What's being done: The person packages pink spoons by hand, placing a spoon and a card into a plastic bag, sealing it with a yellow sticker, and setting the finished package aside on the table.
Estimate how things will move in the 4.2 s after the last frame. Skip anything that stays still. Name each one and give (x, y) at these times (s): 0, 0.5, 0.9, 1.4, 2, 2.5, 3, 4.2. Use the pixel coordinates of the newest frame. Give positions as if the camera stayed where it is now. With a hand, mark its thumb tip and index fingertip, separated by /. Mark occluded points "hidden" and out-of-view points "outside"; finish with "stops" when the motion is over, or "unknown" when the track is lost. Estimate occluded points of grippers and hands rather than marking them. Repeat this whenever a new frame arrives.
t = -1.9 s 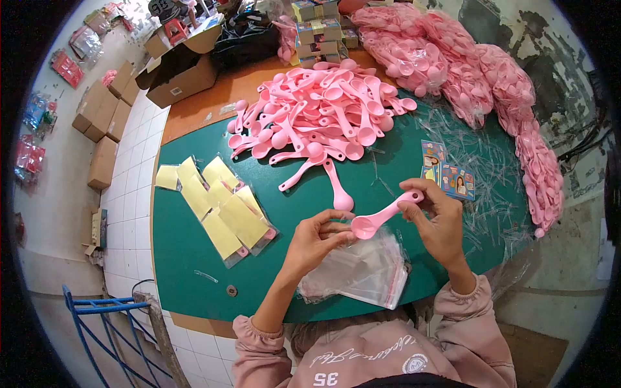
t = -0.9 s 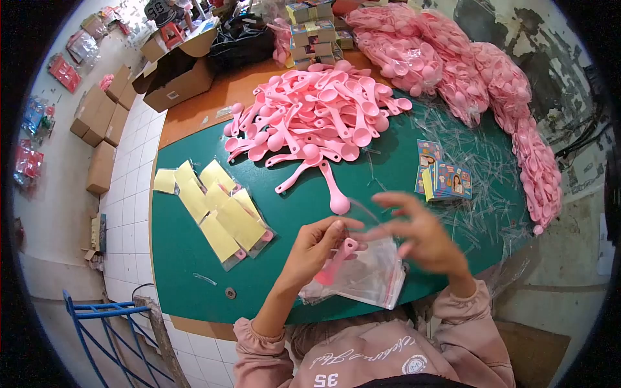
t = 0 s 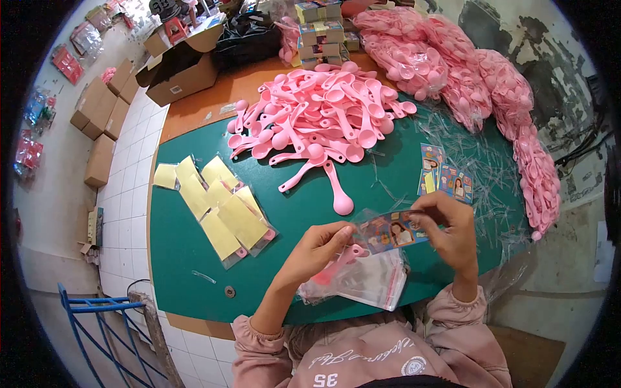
pink plastic spoon: (339, 264) (336, 267) (336, 281) (354, 263) (361, 253) (366, 246) hidden (367, 270)
clear plastic bag: (344, 252) (343, 254) (346, 268) (356, 255) (358, 224) (356, 228) (358, 244) (354, 251)
printed card with yellow back: (392, 231) (396, 224) (376, 256) (360, 252) (359, 216) (358, 218) (360, 236) (352, 244)
left hand: (350, 231)/(362, 237) (355, 232)/(369, 243) (368, 253)/(378, 237) (335, 275)/(332, 219) (350, 280)/(336, 248) (337, 282)/(325, 252) (349, 284)/(338, 250) (344, 292)/(339, 260)
right hand: (411, 217)/(413, 210) (427, 209)/(430, 203) (394, 240)/(396, 229) (390, 246)/(387, 236) (367, 276)/(366, 257) (354, 287)/(358, 277) (359, 302)/(364, 292) (362, 307)/(363, 298)

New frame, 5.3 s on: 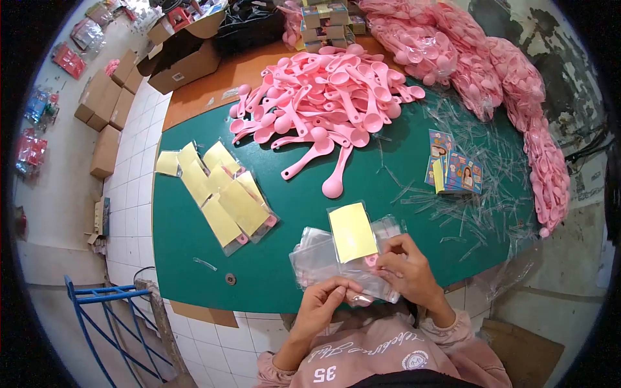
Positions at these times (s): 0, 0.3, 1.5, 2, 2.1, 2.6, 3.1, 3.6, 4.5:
pink plastic spoon: (371, 260) (380, 269) (373, 265) (294, 230) (281, 193) stops
clear plastic bag: (354, 239) (362, 247) (351, 241) (268, 211) (260, 179) stops
printed card with yellow back: (353, 232) (361, 242) (350, 238) (266, 207) (258, 176) stops
pink plastic spoon: (338, 174) (338, 174) (338, 174) (338, 174) (338, 177) (397, 181) (392, 219) (389, 182) (378, 186)
clear plastic bag: hidden hidden hidden hidden hidden (348, 258) (346, 255) (333, 223) (341, 221)
left hand: (342, 287)/(357, 283) (351, 287)/(347, 276) (350, 280)/(342, 251) (277, 255)/(260, 227) (283, 240)/(278, 221) (368, 240)/(370, 230) (367, 233)/(363, 227) (342, 198)/(336, 192) (349, 200)/(355, 197)
right hand: (376, 276)/(375, 260) (385, 282)/(387, 268) (379, 260)/(378, 240) (370, 197)/(356, 183) (353, 167)/(341, 158) (419, 173)/(404, 160) (391, 188)/(387, 181) (411, 154)/(410, 152) (394, 167)/(407, 159)

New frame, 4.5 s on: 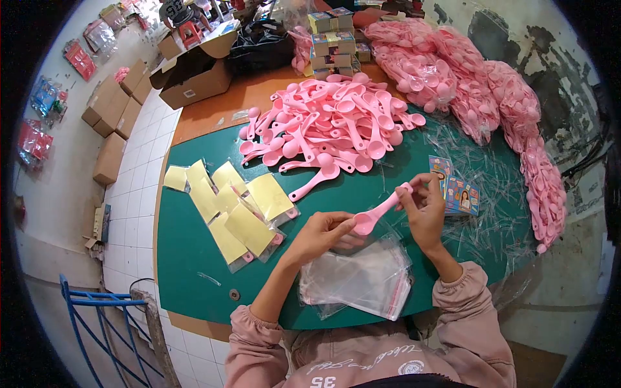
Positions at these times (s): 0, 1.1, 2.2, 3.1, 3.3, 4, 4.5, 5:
pink plastic spoon: (380, 210) (372, 221) (329, 250) (328, 255) (327, 252) (325, 247) (350, 257) (361, 243)
clear plastic bag: (344, 242) (346, 245) (340, 232) (342, 234) (340, 236) (335, 235) (351, 248) (361, 235)
printed card with yellow back: (462, 198) (462, 198) hidden (467, 189) (398, 182) (380, 199) (363, 236) (361, 227)
left hand: (353, 223)/(358, 220) (355, 217)/(361, 212) (335, 204)/(349, 205) (343, 212)/(356, 217) (341, 214)/(353, 216) (339, 208)/(346, 210) (359, 236)/(355, 206) (342, 251)/(346, 212)
right hand: (395, 191)/(407, 185) (390, 197)/(401, 191) (445, 188)/(443, 178) (487, 180)/(492, 173) (426, 177)/(425, 172) (404, 188)/(400, 184) (370, 242)/(376, 233) (384, 227)/(388, 223)

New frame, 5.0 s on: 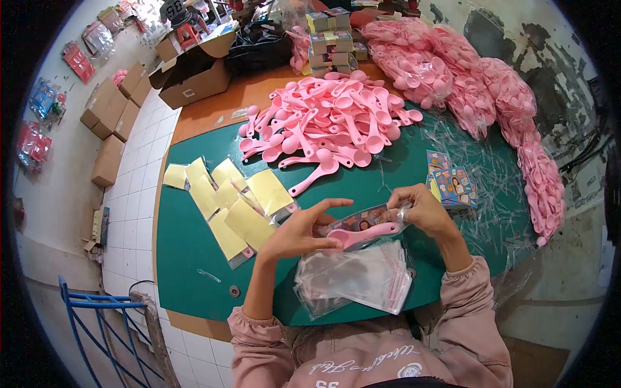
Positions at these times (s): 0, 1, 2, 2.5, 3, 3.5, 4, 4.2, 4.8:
clear plastic bag: (272, 194) (272, 194) (272, 194) (272, 194) (272, 194) (272, 194) (244, 176) (220, 162) (215, 161)
printed card with yellow back: (270, 191) (270, 191) (270, 191) (270, 191) (270, 191) (270, 191) (242, 174) (217, 161) (213, 159)
pink plastic spoon: (362, 235) hidden (357, 244) (366, 240) (367, 240) (338, 238) hidden hidden hidden
clear plastic bag: (361, 227) (343, 223) (342, 225) (348, 221) (347, 219) (320, 217) (238, 215) (209, 196) (204, 197)
printed card with yellow back: (361, 220) (342, 216) (341, 219) (347, 216) (346, 216) (318, 212) (235, 212) (206, 193) (201, 196)
pink plastic spoon: (309, 158) (309, 158) (309, 158) (309, 158) (309, 158) (309, 158) (309, 158) (309, 158) (353, 206)
pile of yellow spoon packages: (223, 207) (223, 207) (223, 207) (223, 207) (223, 207) (223, 207) (202, 179) (184, 175) (183, 183)
left hand: (343, 243)/(346, 204) (343, 271)/(330, 239) (341, 257)/(353, 253) (342, 260)/(344, 250) (345, 248)/(337, 246) (312, 243)/(314, 218) (253, 215)/(234, 187) (231, 192)/(212, 168) (336, 212)/(335, 202)
right hand: (385, 219)/(388, 215) (360, 268)/(353, 252) (453, 169)/(453, 157) (372, 250)/(375, 240) (368, 230)/(373, 229) (368, 234)/(362, 219) (376, 225)/(372, 220) (376, 225)/(373, 219) (366, 206)/(363, 188)

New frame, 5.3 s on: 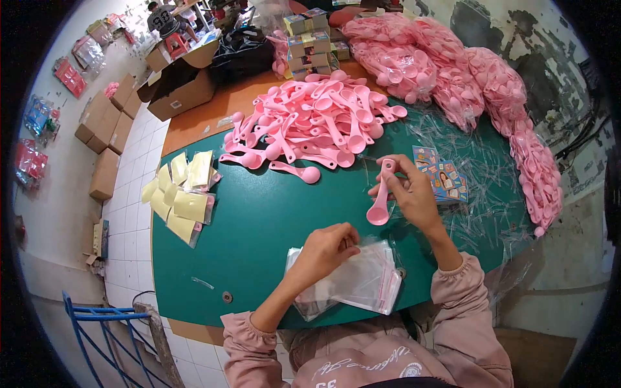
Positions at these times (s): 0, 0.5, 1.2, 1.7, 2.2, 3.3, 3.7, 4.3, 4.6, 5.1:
pink plastic spoon: (382, 194) (374, 196) (355, 222) (325, 247) (321, 245) (324, 254) (330, 256) (330, 260) (337, 249) (360, 203)
clear plastic bag: (335, 267) (335, 253) (331, 235) (334, 231) (337, 226) (333, 245) (336, 249) (337, 253) (341, 241) (353, 202)
printed card with yellow back: hidden hidden (439, 183) (439, 183) (446, 180) (368, 225) (361, 230) (344, 241) (339, 235) (346, 196)
left hand: (358, 252)/(354, 240) (340, 226)/(339, 221) (330, 208)/(343, 207) (338, 207)/(353, 210) (329, 202)/(346, 208) (346, 223)/(353, 221) (345, 233)/(350, 217) (351, 231)/(335, 182) (330, 257)/(340, 215) (324, 223)/(310, 193)
right hand: (384, 176)/(379, 162) (393, 172)/(394, 165) (367, 198)/(376, 183) (373, 250)/(354, 227) (462, 165)/(467, 153) (386, 210)/(386, 205) (377, 215)/(382, 210) (367, 237)/(358, 227) (370, 225)/(368, 219) (358, 209)/(361, 201)

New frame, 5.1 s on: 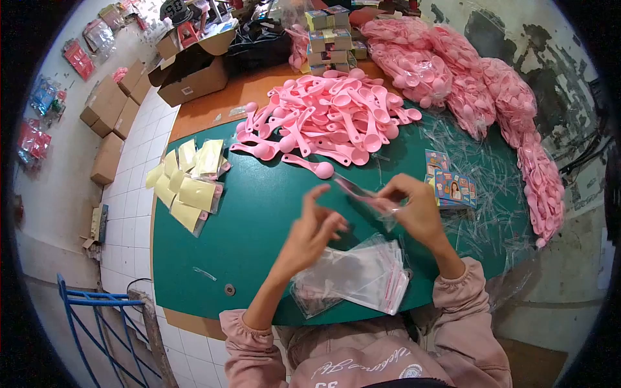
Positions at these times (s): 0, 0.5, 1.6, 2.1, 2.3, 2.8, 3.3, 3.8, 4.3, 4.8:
pink plastic spoon: (375, 202) hidden (359, 225) (364, 223) (364, 224) (365, 225) (307, 218) (223, 222) stops
clear plastic bag: (369, 200) (338, 201) (345, 207) (347, 203) (349, 201) (345, 203) (286, 196) (204, 216) stops
printed card with yellow back: (363, 193) (338, 193) (344, 198) (346, 197) (348, 195) (344, 200) (284, 193) (202, 213) stops
pink plastic spoon: (310, 166) (310, 166) (310, 166) (310, 166) (310, 166) (310, 166) (310, 166) (318, 173) (357, 159) (377, 192)
clear plastic bag: hidden hidden hidden hidden hidden hidden hidden (337, 278) (339, 262) (348, 234)
left hand: (339, 219)/(326, 188) (328, 231)/(320, 203) (331, 232)/(354, 226) (337, 239)/(341, 222) (343, 230)/(337, 224) (337, 228)/(328, 220) (280, 226)/(270, 196) (365, 259)/(361, 245) (352, 240)/(353, 235) (347, 222)/(346, 204)
right hand: (374, 207)/(377, 200) (343, 251)/(340, 237) (435, 188)/(437, 161) (368, 230)/(371, 222) (366, 224)/(369, 225) (368, 217)/(374, 214) (372, 213)/(368, 199) (326, 194)/(323, 173) (361, 172)/(356, 160) (407, 164)/(395, 169)

